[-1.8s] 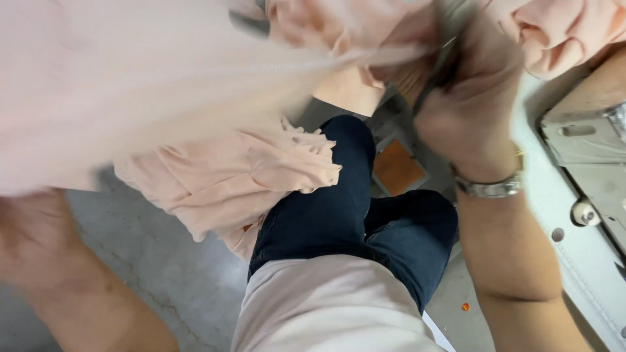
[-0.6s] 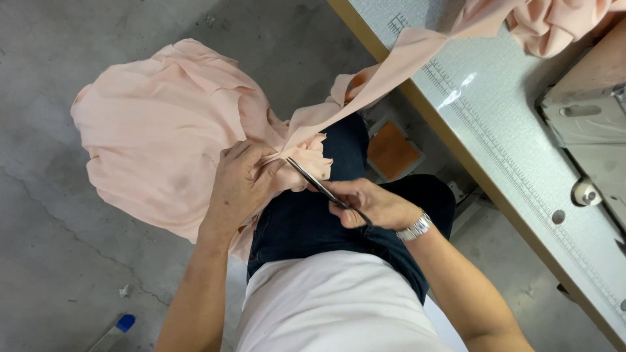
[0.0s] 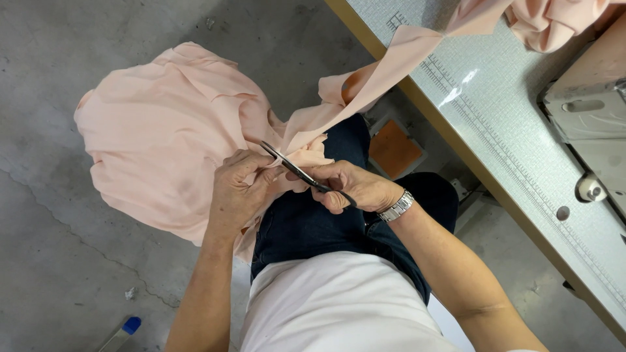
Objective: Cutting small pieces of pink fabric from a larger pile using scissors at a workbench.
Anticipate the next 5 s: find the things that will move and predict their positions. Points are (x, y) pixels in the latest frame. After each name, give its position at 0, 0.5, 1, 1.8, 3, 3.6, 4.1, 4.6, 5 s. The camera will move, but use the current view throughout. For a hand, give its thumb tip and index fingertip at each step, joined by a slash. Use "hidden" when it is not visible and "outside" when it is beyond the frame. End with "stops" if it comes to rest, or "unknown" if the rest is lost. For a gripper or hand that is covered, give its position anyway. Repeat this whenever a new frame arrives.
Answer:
metal scissors with black handles: (305, 176) (302, 175) (305, 158) (383, 49) (327, 168) (445, 26) (402, 52) (364, 74) (332, 125)
pink fabric panel: (166, 142) (167, 143) (185, 142) (221, 198) hidden hidden hidden hidden hidden
pink fabric panel: (411, 51) (411, 51) (411, 51) (101, 99) (188, 143) (250, 204) (250, 204) hidden hidden
pink fabric panel: hidden hidden hidden (470, 33) (470, 33) (422, 82) (351, 10) (146, 100) (186, 149)
pink fabric panel: hidden hidden hidden hidden hidden hidden hidden (471, 25) (449, 42)
left hand: (285, 168)/(280, 167) (299, 154)/(293, 156) (305, 158)/(301, 171) (11, 264)/(45, 236) (309, 157)/(304, 162) (344, 121)/(339, 86) (201, 6)/outside (127, 258)/(132, 225) (310, 159)/(302, 125)
right hand: (321, 199)/(284, 167) (322, 209)/(290, 172) (304, 197)/(292, 157) (346, 86)/(348, 79) (332, 212)/(312, 160) (415, 103)/(428, 35) (582, 1)/outside (377, 126)/(355, 102) (342, 153)/(331, 133)

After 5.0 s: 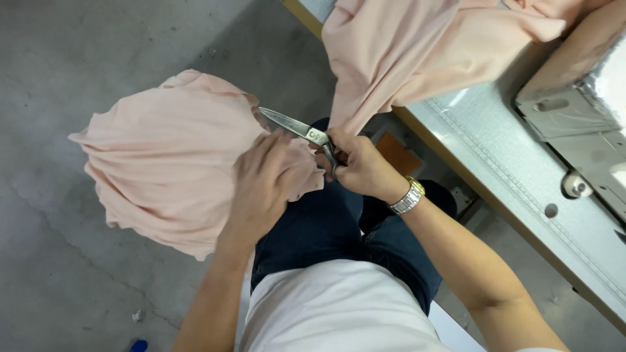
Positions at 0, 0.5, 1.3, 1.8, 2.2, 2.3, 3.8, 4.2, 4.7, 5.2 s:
metal scissors with black handles: (311, 135) (338, 175) (427, 17) (381, 67) (346, 105) (319, 123) (334, 182) (345, 163) (400, 17) (368, 66)
pink fabric panel: (171, 161) (171, 152) (189, 157) (189, 157) hidden hidden hidden hidden hidden hidden
pink fabric panel: (411, 54) (407, 49) (386, 63) (275, 21) (136, 154) (150, 141) (175, 148) (171, 159) (171, 159) hidden
pink fabric panel: hidden hidden hidden hidden (389, 50) (389, 50) (389, 50) (402, 40) (224, 84) (123, 141)
left hand: (293, 168)/(285, 137) (308, 158)/(309, 160) (342, 153)/(346, 121) outside (49, 264)/(51, 263) (117, 263)/(119, 240) (311, 170)/(308, 172) (349, 98)/(363, 100) (183, 90)/(177, 77) outside
right hand: (323, 161)/(310, 143) (343, 208)/(322, 168) (425, 83)/(430, 2) outside (333, 132)/(327, 124) (323, 146)/(317, 141) (344, 225)/(322, 175) (352, 216)/(336, 172) (426, 63)/(399, 51) (342, 101)/(346, 96)

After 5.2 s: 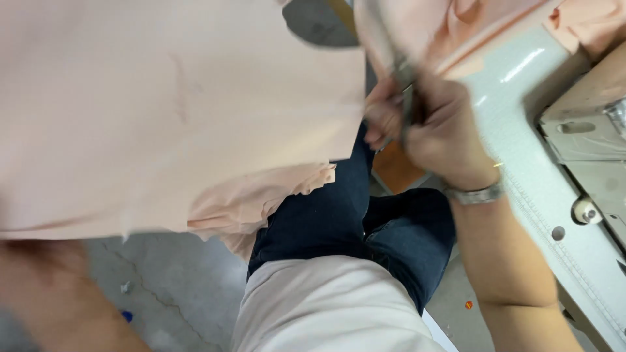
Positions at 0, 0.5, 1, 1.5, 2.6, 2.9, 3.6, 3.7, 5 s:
metal scissors with black handles: (401, 73) (339, 131) (374, 189) (370, 182) (577, 34) (393, 81) (519, 24) (430, 66) (352, 176)
pink fabric panel: (166, 117) (192, 142) (214, 135) (233, 168) (233, 168) (233, 168) (233, 168) (233, 168) hidden
pink fabric panel: (440, 34) (415, 59) (420, 57) (420, 57) (152, 49) (244, 115) (136, 24) (121, 64) (221, 133)
left hand: outside (274, 145)/(265, 114) (339, 160)/(337, 164) (349, 138)/(333, 107) (9, 130)/(3, 102) (152, 208)/(115, 186) unknown
right hand: (370, 105)/(375, 100) (335, 160)/(339, 151) (376, 223)/(357, 180) (365, 228)/(353, 170) (482, 38)/(536, 5) (358, 124)/(361, 113) (427, 36)/(440, 12) (365, 99)/(376, 77) (358, 213)/(339, 170)

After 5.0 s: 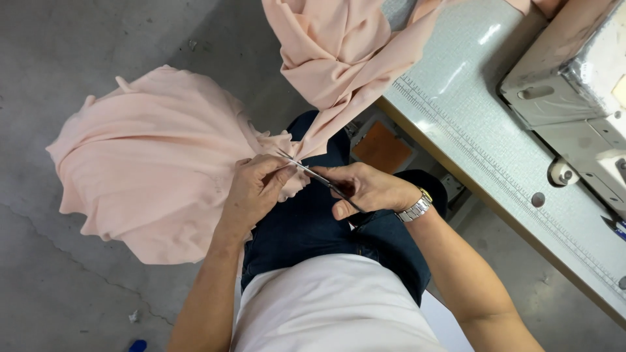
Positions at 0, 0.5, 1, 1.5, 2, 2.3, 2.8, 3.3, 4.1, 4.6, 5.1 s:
metal scissors with black handles: (318, 178) (317, 181) (313, 181) (387, 30) (442, 32) (296, 115) (423, 61) (299, 143) (315, 185) (372, 146) (379, 73)
pink fabric panel: (152, 166) (180, 157) (141, 193) (141, 193) (141, 193) (141, 193) (141, 193) hidden hidden hidden hidden
pink fabric panel: (337, 54) (337, 54) (337, 54) (298, 79) (40, 102) (164, 182) (67, 148) (159, 176) (147, 169) (146, 179) (146, 179)
pink fabric panel: hidden hidden hidden hidden hidden (372, 50) (377, 59) (381, 65) (371, 61) (376, 41) (212, 133)
left hand: (300, 168)/(296, 171) (301, 173)/(299, 180) (296, 164)/(299, 140) (250, 144)/(254, 101) unknown
right hand: (329, 217)/(306, 173) (320, 226)/(303, 168) (323, 236)/(302, 171) (411, 76)/(389, 46) (350, 52)/(357, 29) (320, 150)/(300, 138) (347, 76)/(350, 61) (318, 173)/(300, 158) (321, 225)/(301, 177) (362, 188)/(353, 146) (384, 116)/(382, 98)

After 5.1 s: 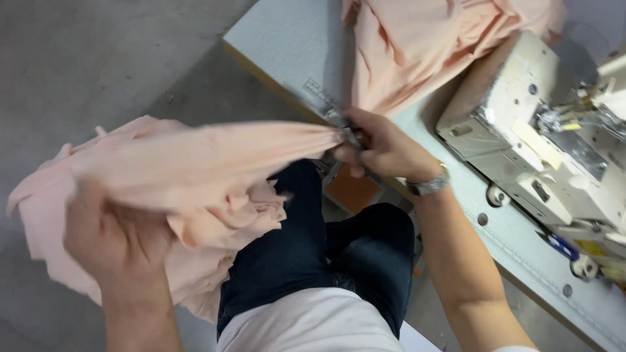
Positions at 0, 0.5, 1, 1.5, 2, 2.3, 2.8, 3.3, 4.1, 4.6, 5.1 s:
metal scissors with black handles: (335, 117) (301, 141) (268, 181) (298, 225) (305, 219) (357, 113) (385, 67) (255, 185) (276, 220) (323, 182) (395, 106)
pink fabric panel: (196, 166) (68, 201) (128, 212) (111, 205) (141, 213) (141, 213) (141, 213) hidden hidden hidden hidden
pink fabric panel: hidden (314, 95) (324, 114) (320, 107) (320, 107) (311, 118) (119, 103) (136, 211) (122, 203) (135, 208) (135, 208)
pink fabric panel: hidden hidden hidden hidden hidden hidden hidden (316, 114) (310, 105) (310, 105) (239, 129)
left hand: (113, 176)/(80, 143) outside (208, 218)/(181, 199) (265, 209)/(265, 211) (273, 183)/(246, 149) (298, 159)/(299, 145) outside (60, 313)/(44, 329) (254, 206)/(246, 218) (286, 151)/(264, 127) (164, 120)/(169, 109)
right hand: (342, 151)/(339, 136) (282, 171)/(279, 163) (272, 212)/(266, 194) (308, 258)/(288, 224) (308, 267)/(286, 214) (358, 161)/(350, 108) (363, 67)/(359, 70) (285, 204)/(275, 200) (278, 250)/(260, 221) (317, 224)/(309, 184) (380, 126)/(379, 117)

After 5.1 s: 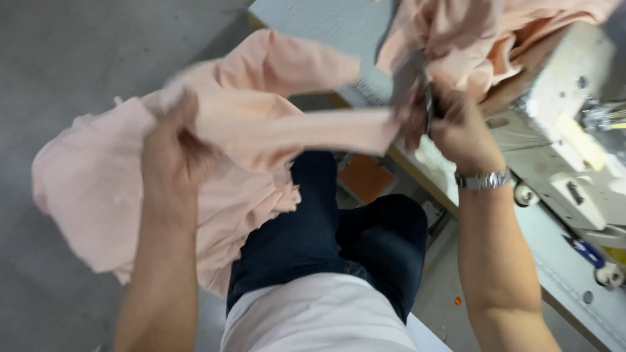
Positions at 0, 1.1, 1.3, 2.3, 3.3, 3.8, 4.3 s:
metal scissors with black handles: (426, 93) (330, 184) (339, 219) (460, 106) (315, 120) (282, 165) (339, 214)
pink fabric panel: (259, 108) (152, 182) (146, 180) (218, 149) hidden hidden hidden
pink fabric panel: hidden (379, 103) (379, 103) (372, 118) (124, 145) (157, 182) (159, 174)
pink fabric panel: hidden hidden hidden hidden (374, 78) (360, 91) (357, 93)
left hand: (182, 94)/(187, 83) (291, 187)/(290, 191) (283, 187)/(283, 187) (369, 128)/(375, 135) (29, 244)/outside (242, 185)/(238, 164) (274, 180)/(276, 180)
right hand: (408, 113)/(408, 103) (324, 231)/(324, 169) (341, 253)/(327, 209) (446, 174)/(444, 107) (306, 158)/(304, 143) (304, 200)/(293, 179) (343, 252)/(323, 200)

